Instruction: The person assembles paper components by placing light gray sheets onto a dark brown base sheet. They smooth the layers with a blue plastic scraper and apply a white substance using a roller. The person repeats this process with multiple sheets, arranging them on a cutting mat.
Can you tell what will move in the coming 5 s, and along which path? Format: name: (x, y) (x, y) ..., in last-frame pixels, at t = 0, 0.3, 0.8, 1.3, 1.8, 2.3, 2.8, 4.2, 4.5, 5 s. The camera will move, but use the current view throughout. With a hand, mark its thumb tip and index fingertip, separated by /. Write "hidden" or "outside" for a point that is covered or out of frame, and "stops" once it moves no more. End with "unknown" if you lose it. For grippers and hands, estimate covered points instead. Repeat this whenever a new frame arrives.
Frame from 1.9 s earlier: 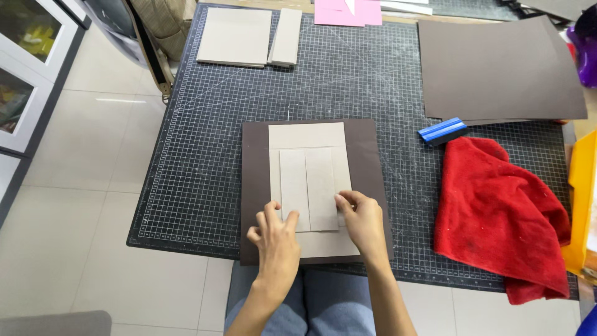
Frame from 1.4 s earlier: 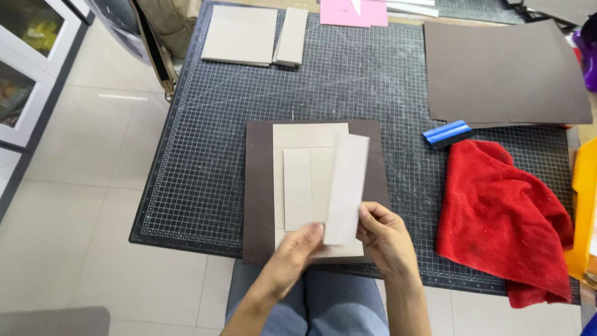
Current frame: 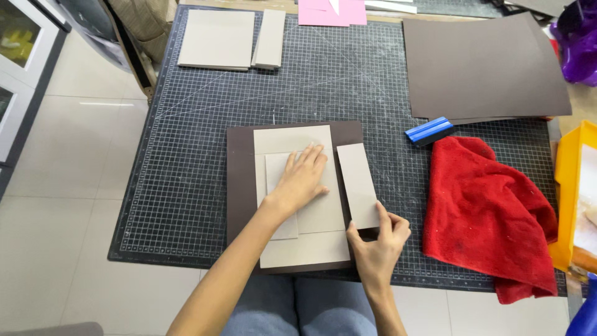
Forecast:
left hand: (326, 192)/(325, 157) (324, 193)/(330, 152) (325, 192)/(332, 153) (325, 192)/(332, 153) (325, 191)/(332, 153) (325, 192)/(332, 154) (325, 192)/(331, 154) (339, 165)/(332, 148) stops
right hand: (352, 226)/(379, 205) (345, 225)/(373, 202) (342, 224)/(371, 202) stops

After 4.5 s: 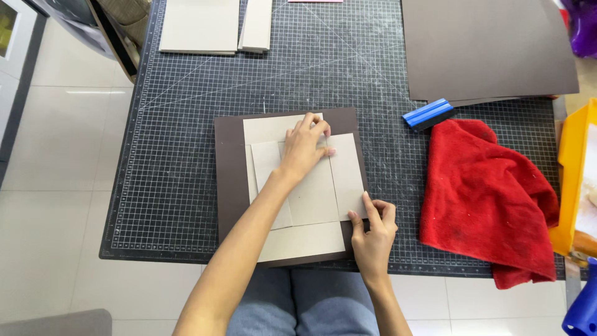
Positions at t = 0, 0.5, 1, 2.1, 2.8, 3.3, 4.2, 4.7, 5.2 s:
light gray cardboard strip: (267, 175) (267, 175) (267, 175) (267, 175) (267, 175) (267, 175) (277, 241) (234, 191) (236, 185)
left hand: (334, 153)/(327, 137) (334, 152)/(328, 138) (334, 152)/(328, 137) (334, 153)/(329, 138) (331, 182)/(329, 128) (273, 208)/(261, 176) (258, 280)/(275, 260) (249, 218)/(216, 200) (253, 212)/(221, 194)
right hand: (351, 211)/(363, 194) (350, 212)/(363, 195) (351, 214)/(364, 195) (348, 216)/(363, 195) (343, 214)/(342, 167) (330, 209)/(328, 142) (291, 248)/(271, 233) (255, 167)/(248, 150) (248, 169)/(244, 149)

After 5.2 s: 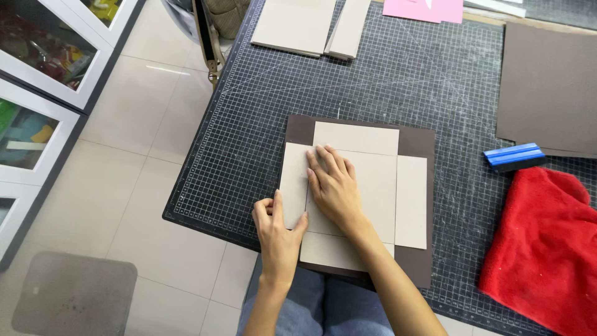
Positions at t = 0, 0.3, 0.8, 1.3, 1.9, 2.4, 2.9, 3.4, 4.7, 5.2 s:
light gray cardboard strip: (411, 203) (411, 203) (411, 203) (411, 203) (411, 203) (398, 204) (394, 203) (397, 207) hidden hidden
light gray cardboard strip: (294, 185) (295, 185) (295, 184) (295, 184) (289, 185) (287, 189) (286, 184) (286, 197) hidden hidden
dark brown base sheet with gray panels: (354, 196) (354, 196) (354, 196) (354, 196) (354, 196) (343, 199) (340, 198) (342, 206) (349, 197) (349, 197)
blue plastic scraper: (514, 157) (514, 157) (514, 157) (514, 157) (514, 157) (514, 157) (514, 157) (514, 157) (412, 224) (403, 230)
left hand: (306, 216)/(281, 191) (308, 215)/(282, 191) (307, 220)/(281, 190) (296, 222)/(283, 194) (302, 181)/(303, 184) (327, 182)/(301, 145) (326, 185)/(301, 146) (340, 285)/(342, 230) (369, 170)/(358, 140) (375, 174)/(363, 143)
right hand: (310, 173)/(310, 152) (310, 173)/(310, 152) (313, 171)/(313, 151) (313, 170)/(313, 151) (375, 183)/(382, 161) (357, 195)/(385, 165) (358, 193)/(390, 165) (425, 210)/(433, 198) (411, 235)/(418, 207) (398, 230)/(396, 202)

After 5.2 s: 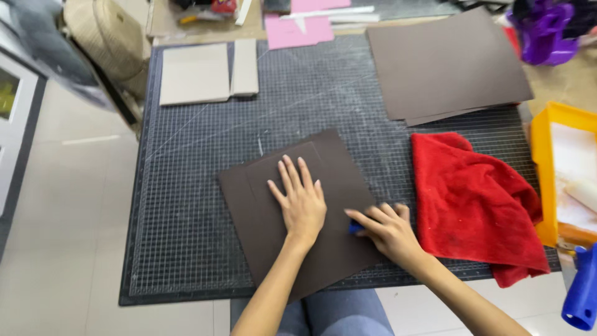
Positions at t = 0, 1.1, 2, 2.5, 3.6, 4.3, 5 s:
blue plastic scraper: (357, 226) (382, 212) (340, 150) (333, 166) (396, 268) (357, 230) (245, 183)
left hand: (318, 186)/(298, 163) (344, 201)/(323, 169) (344, 199)/(328, 168) (342, 199)/(323, 167) (335, 195)/(316, 164) (315, 193)/(307, 165) (293, 273)/(238, 249)
right hand: (354, 228)/(342, 204) (381, 218)/(384, 193) (338, 158)/(327, 145) (350, 167)/(332, 160) (405, 277)/(381, 264) (358, 234)/(351, 217) (258, 184)/(243, 165)

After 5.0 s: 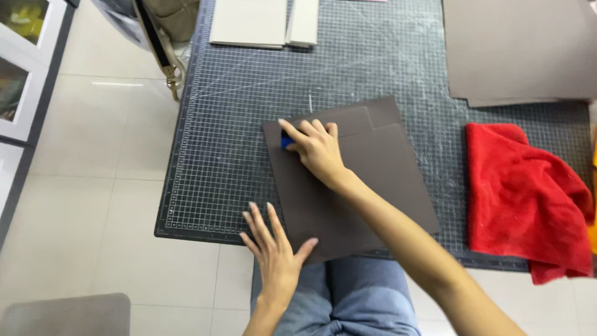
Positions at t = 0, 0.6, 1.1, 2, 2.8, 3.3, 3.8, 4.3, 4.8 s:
blue plastic scraper: (287, 141) (264, 159) (251, 132) (279, 191) (271, 199) (271, 199) (274, 192) (289, 143) (287, 126)
dark gridded cutting mat: (378, 116) (378, 116) (378, 116) (378, 116) (387, 128) (381, 131) stops
left hand: (316, 239)/(267, 207) (317, 235)/(257, 201) (307, 225)/(267, 196) (275, 188)/(258, 172) (181, 173)/(161, 174) (210, 202)/(195, 191) (282, 198)/(259, 183) (283, 160)/(271, 129) (283, 138)/(273, 113)
right hand: (295, 145)/(285, 122) (283, 166)/(267, 140) (257, 141)/(245, 118) (311, 153)/(322, 129) (468, 197)/(490, 184) (460, 200)/(481, 185) (406, 186)/(417, 184) (358, 177)/(365, 160) (321, 169)/(325, 151)

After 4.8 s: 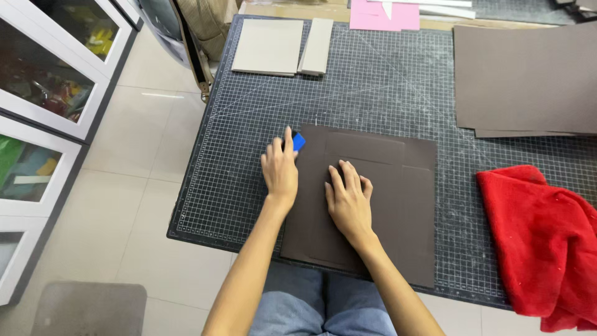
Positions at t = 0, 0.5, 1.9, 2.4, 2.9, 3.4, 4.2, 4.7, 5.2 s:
blue plastic scraper: (296, 143) (282, 196) (302, 144) (334, 155) (302, 142) (318, 147) (271, 239) (277, 236) (280, 230)
left hand: (295, 153)/(287, 129) (280, 204)/(273, 178) (297, 147)/(309, 129) (325, 156)/(340, 141) (297, 144)/(309, 127) (310, 148)/(327, 132) (271, 254)/(282, 239) (277, 255)/(288, 238) (285, 250)/(294, 231)

